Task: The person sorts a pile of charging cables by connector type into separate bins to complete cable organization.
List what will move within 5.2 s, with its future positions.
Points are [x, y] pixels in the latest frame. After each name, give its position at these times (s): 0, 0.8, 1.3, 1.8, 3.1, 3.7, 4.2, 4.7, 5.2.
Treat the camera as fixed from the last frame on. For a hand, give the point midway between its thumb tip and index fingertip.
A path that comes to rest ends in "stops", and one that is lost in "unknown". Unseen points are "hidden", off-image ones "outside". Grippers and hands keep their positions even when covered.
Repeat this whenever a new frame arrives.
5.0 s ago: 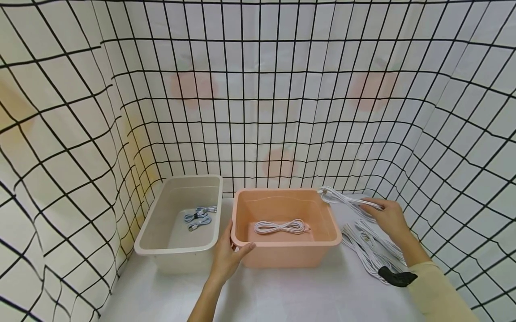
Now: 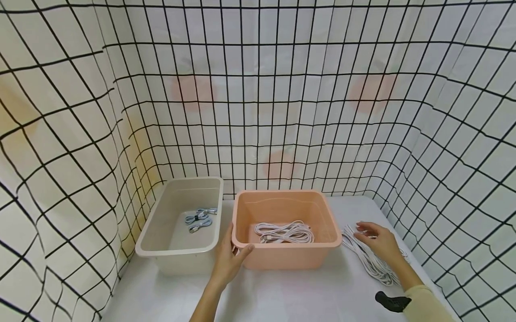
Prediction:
coiled white charging cable: [368, 250] [368, 250] [367, 243] [365, 240] [353, 221] [345, 206] [332, 202] [315, 201] [297, 202]
right hand: [358, 228] [371, 251] [374, 251] [378, 247] [369, 226] [360, 211] [346, 207] [329, 204] [309, 204]

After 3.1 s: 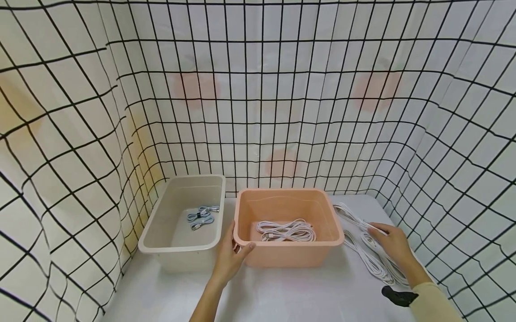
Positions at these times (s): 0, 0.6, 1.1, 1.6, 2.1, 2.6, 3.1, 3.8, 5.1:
coiled white charging cable: [356, 220] [349, 205] [335, 201] [318, 200] [299, 201] [286, 223] stops
right hand: [372, 226] [363, 210] [349, 206] [332, 203] [312, 203] [305, 198] [310, 202] [323, 204] [358, 217]

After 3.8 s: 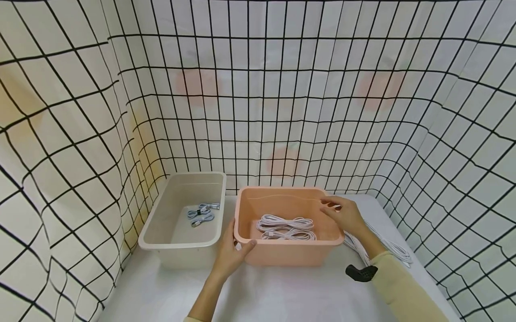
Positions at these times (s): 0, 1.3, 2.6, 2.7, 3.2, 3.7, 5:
coiled white charging cable: [359, 250] [359, 250] [359, 250] [359, 250] [366, 254] [366, 245] [358, 209]
right hand: [323, 203] [359, 217] [371, 258] [371, 257] [374, 257] [373, 250] [370, 214]

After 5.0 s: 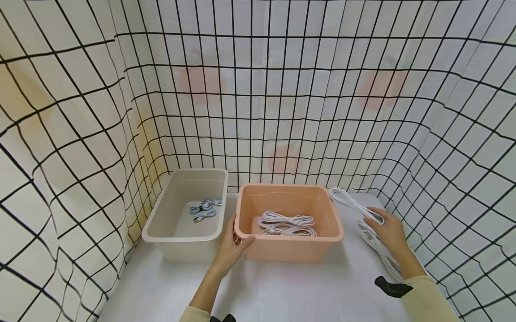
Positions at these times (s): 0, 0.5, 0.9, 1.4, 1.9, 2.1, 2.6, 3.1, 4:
coiled white charging cable: [356, 206] [338, 198] [316, 195] [291, 197] [288, 222] stops
right hand: [370, 213] [354, 204] [331, 198] [307, 197] [314, 196] [315, 197] [324, 200] [348, 204] [366, 214]

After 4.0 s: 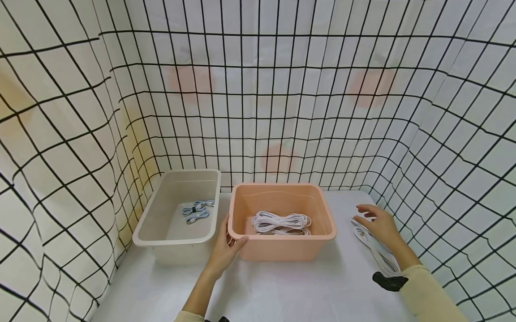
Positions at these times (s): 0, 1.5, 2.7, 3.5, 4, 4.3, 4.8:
coiled white charging cable: [374, 249] [374, 249] [371, 244] [370, 228] [367, 218] [365, 212] [359, 205]
right hand: [358, 211] [376, 239] [381, 251] [380, 234] [378, 225] [376, 219] [370, 211]

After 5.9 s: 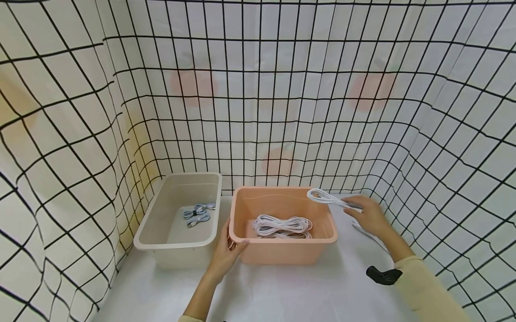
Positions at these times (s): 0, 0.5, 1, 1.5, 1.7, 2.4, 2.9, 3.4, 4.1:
coiled white charging cable: [334, 199] [315, 202] [301, 205] [284, 224] stops
right hand: [346, 204] [328, 205] [314, 207] [311, 200] [312, 203] [323, 207] [334, 210] [349, 213] [368, 224]

